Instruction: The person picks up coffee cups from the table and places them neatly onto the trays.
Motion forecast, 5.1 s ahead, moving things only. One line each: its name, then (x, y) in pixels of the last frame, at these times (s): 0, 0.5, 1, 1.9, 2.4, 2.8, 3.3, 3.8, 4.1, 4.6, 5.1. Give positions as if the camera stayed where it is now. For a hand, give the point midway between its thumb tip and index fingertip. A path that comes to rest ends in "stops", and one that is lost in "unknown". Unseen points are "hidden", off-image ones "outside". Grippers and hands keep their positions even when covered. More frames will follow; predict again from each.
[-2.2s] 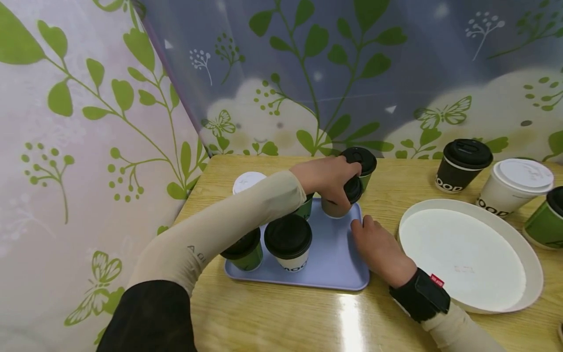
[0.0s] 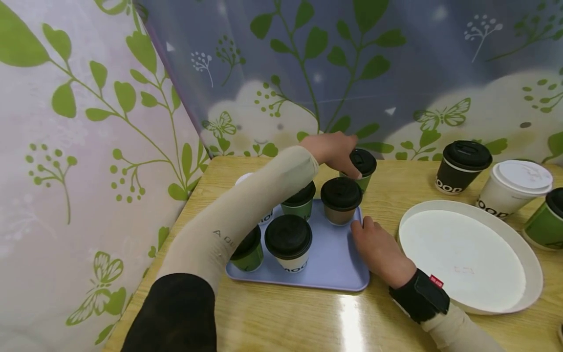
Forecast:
green coffee cup with black lid: (362, 169) (362, 169) (361, 172) (362, 166) (376, 152) (378, 153) (364, 173) (347, 199) (345, 206) (344, 220) (344, 232)
left hand: (356, 159) (370, 162) (371, 167) (369, 160) (382, 142) (383, 144) (372, 168) (357, 196) (354, 202) (353, 214) (352, 224)

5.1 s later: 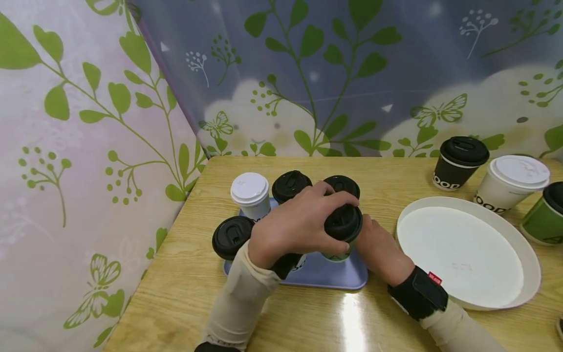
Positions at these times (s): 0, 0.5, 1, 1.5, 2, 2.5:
green coffee cup with black lid: (340, 231) (341, 238) (343, 242) (342, 243) stops
left hand: (348, 223) (349, 231) (350, 237) (349, 240) stops

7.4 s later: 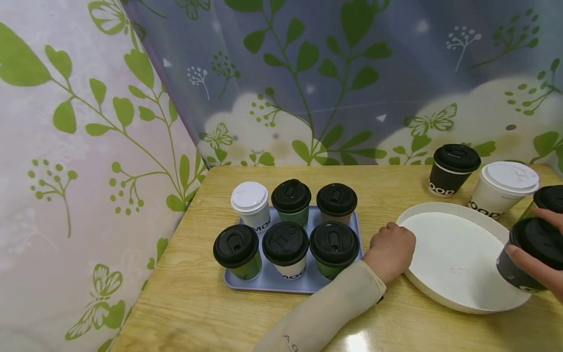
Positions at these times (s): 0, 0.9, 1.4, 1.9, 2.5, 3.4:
black coffee cup with black lid: (529, 255) (498, 238) (490, 232) (481, 227) (468, 215) (458, 206)
right hand: (508, 221) (475, 208) (467, 204) (460, 201) (450, 192) (443, 184)

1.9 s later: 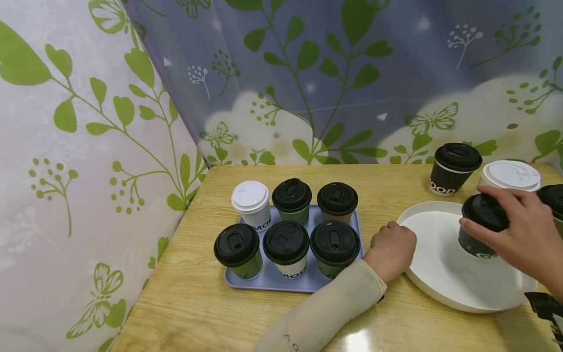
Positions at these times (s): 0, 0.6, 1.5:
black coffee cup with black lid: (482, 226) (469, 214) (459, 205)
right hand: (461, 200) (451, 191) (444, 183)

